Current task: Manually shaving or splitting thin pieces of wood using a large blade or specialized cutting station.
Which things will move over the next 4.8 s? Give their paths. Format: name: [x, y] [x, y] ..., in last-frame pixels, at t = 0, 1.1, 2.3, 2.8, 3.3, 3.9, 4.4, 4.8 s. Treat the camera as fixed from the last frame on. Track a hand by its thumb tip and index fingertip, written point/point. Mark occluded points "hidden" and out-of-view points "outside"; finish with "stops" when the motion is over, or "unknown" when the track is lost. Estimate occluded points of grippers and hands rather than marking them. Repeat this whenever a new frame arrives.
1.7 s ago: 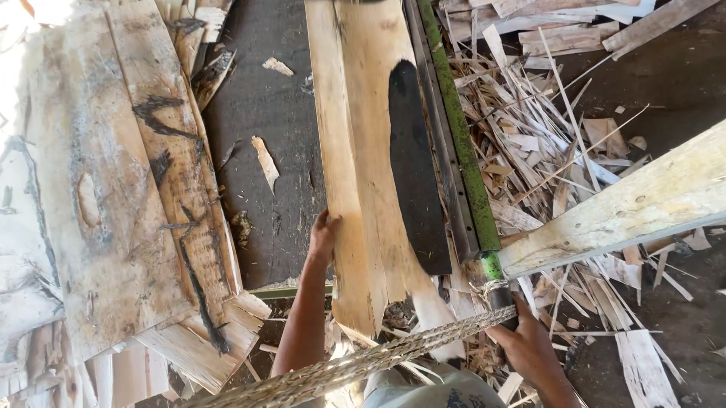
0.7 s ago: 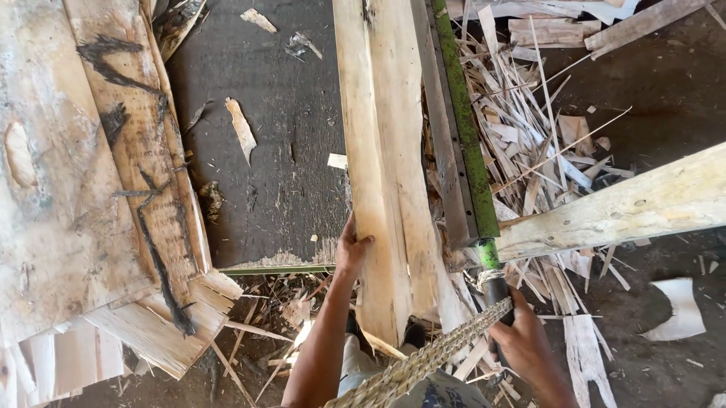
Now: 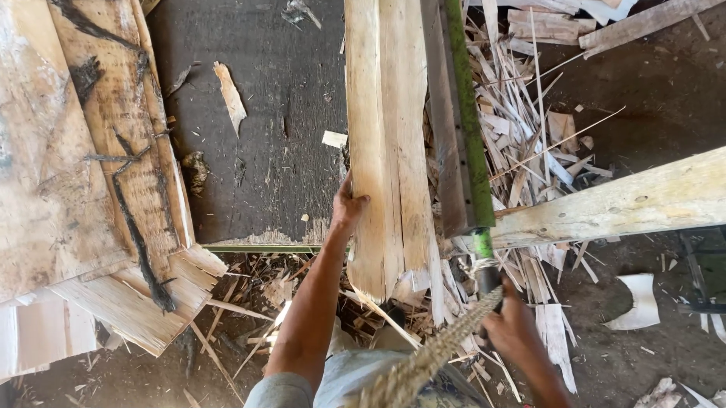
long split veneer sheet: [386, 130] [373, 123] [179, 229] [222, 178] [226, 170] [222, 155] [220, 181] [208, 238]
green cutter blade with lever handle: [463, 142] [509, 141] [461, 151] [463, 152] [464, 156] [460, 143] [467, 169] [403, 159]
left hand: [366, 199]/[353, 169] [374, 152]/[370, 146] [208, 230]/[220, 221] [261, 174]/[268, 175] [275, 177]/[277, 183] [285, 175]/[289, 182] [260, 206]/[266, 207] [203, 268]/[205, 264]
right hand: [480, 308]/[497, 277] [484, 318]/[488, 291] [469, 310]/[488, 284] [465, 315]/[485, 287] [466, 310]/[486, 289] [451, 307]/[466, 290] [469, 318]/[473, 310] [381, 319]/[390, 297]

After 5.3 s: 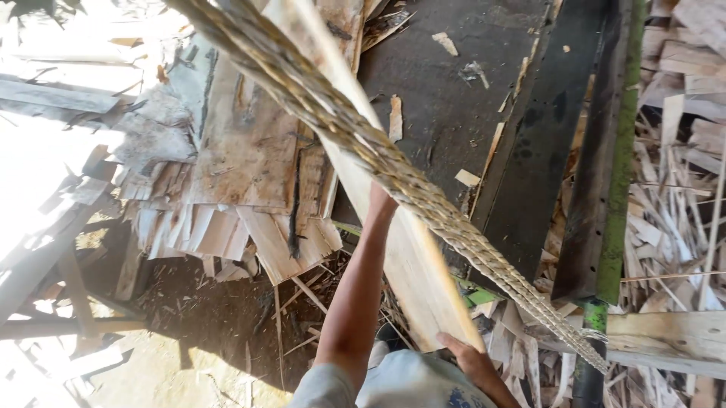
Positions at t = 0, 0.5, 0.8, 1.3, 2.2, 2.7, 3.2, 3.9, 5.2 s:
long split veneer sheet: [380, 204] [444, 176] [446, 181] [416, 193] outside outside outside outside hidden
veneer sheet with oval hole: [250, 119] [250, 119] [250, 119] [250, 119] [250, 119] [250, 119] [250, 119] [212, 87] [197, 71]
left hand: [405, 172]/[401, 174] [408, 268]/[394, 252] [419, 263]/[415, 265] [398, 285]/[393, 278] [24, 253]/[37, 256] [146, 248]/[147, 243] [228, 207]/[204, 193] [209, 199]/[205, 199] [222, 163]/[236, 153]
right hand: [444, 341]/[444, 334] [462, 348]/[458, 342] [465, 308]/[469, 304] [435, 334]/[437, 314] [110, 214]/[108, 196] [208, 266]/[207, 257] [291, 275]/[297, 263] [286, 233]/[300, 220] [289, 239]/[284, 208]

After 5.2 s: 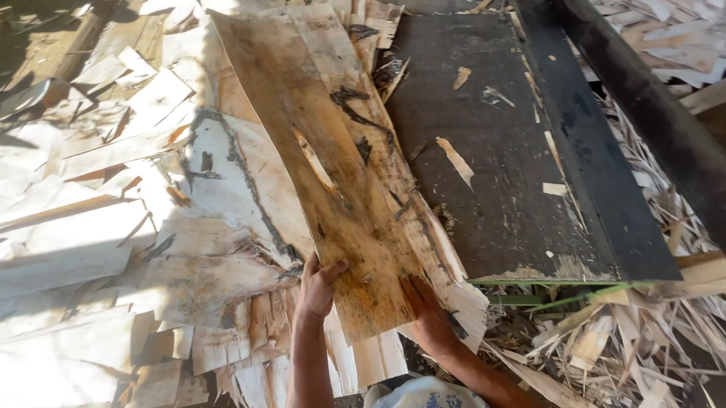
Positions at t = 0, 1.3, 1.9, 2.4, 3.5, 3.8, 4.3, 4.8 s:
green cutter blade with lever handle: [652, 119] [652, 119] [695, 135] [706, 130] [699, 119] [689, 123] [700, 128] [687, 133]
veneer sheet with oval hole: [318, 176] [582, 180] [626, 172] [628, 168] [636, 153] [634, 154] [627, 151] [613, 139]
left hand: [344, 262]/[342, 246] [549, 286]/[522, 281] [632, 278]/[613, 268] [635, 284]/[625, 283] [663, 265]/[627, 261] [665, 273]/[628, 265] [646, 260]/[623, 260] [625, 235]/[616, 237]
right hand: [421, 310]/[405, 281] [617, 348]/[601, 344] outside outside outside outside outside outside

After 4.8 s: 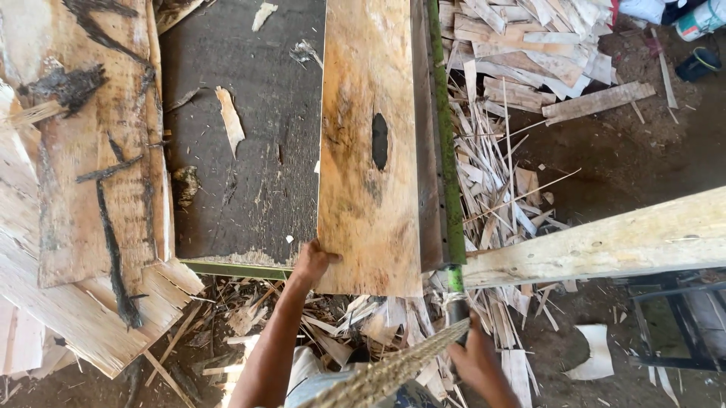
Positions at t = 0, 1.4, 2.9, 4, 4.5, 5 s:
green cutter blade with lever handle: [440, 153] [444, 168] [460, 162] hidden hidden hidden
veneer sheet with oval hole: [369, 142] [386, 122] [358, 176] outside hidden hidden
left hand: [338, 254]/[333, 254] [328, 250]/[317, 242] [309, 249]/[312, 248] [30, 385]/[32, 366] outside outside
right hand: [450, 339]/[468, 308] [441, 354]/[456, 327] [378, 357]/[374, 356] [270, 315]/[269, 304] outside [36, 394]/[38, 379]

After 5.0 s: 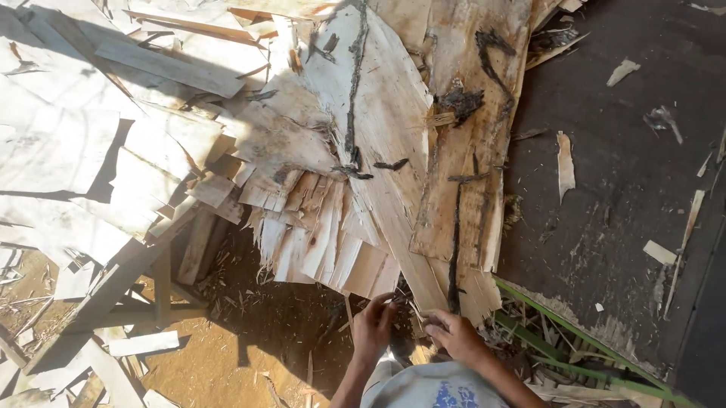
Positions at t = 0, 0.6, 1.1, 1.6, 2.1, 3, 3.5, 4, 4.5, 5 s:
ragged folded veneer sheet with bark streak: [380, 147] [380, 147] [391, 148] [366, 185] [383, 185] [434, 180] [449, 182] [475, 205] [576, 201] outside
left hand: [383, 297]/[383, 289] [428, 273]/[415, 275] [435, 273]/[419, 271] [358, 288]/[355, 284] [382, 291]/[374, 281] [432, 251]/[412, 239] [450, 259]/[423, 244] [429, 237]/[448, 233] [562, 225]/[561, 210] outside
right hand: [423, 331]/[416, 318] [480, 295]/[498, 278] [491, 262]/[500, 265] [508, 270]/[515, 271] [434, 294]/[430, 270] [494, 310]/[499, 288] [524, 303]/[527, 285] [587, 360]/[582, 345] unknown

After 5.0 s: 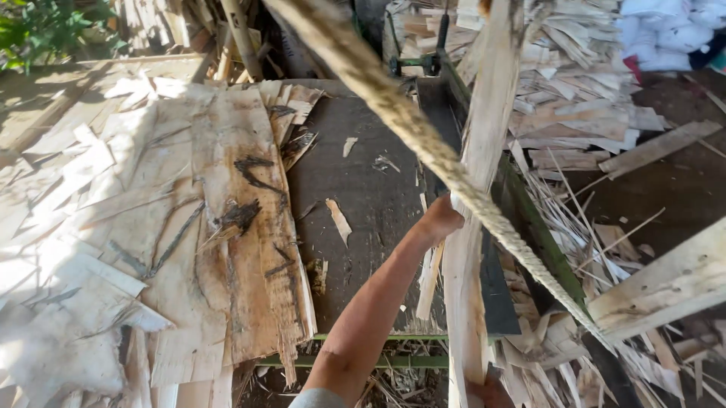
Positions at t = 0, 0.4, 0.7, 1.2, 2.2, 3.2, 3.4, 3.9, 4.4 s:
ragged folded veneer sheet with bark streak: [474, 198] [473, 207] [428, 205] [373, 238] [320, 228] [289, 240] [280, 236] [227, 256] [241, 264]
left hand: [462, 219]/[459, 186] [458, 211]/[456, 189] [393, 199]/[391, 189] [402, 370]/[370, 336] [314, 386]/[327, 355] [265, 347]/[257, 346] [247, 350]/[247, 353] [143, 400]/[140, 405] [186, 395]/[180, 399]
right hand: [469, 391]/[474, 378] [474, 365]/[471, 359] [464, 337]/[474, 323] [418, 349]/[432, 328] [320, 334]/[328, 327] [396, 343]/[420, 335] [442, 326]/[461, 316] [528, 369]/[548, 365] [495, 368]/[513, 360]

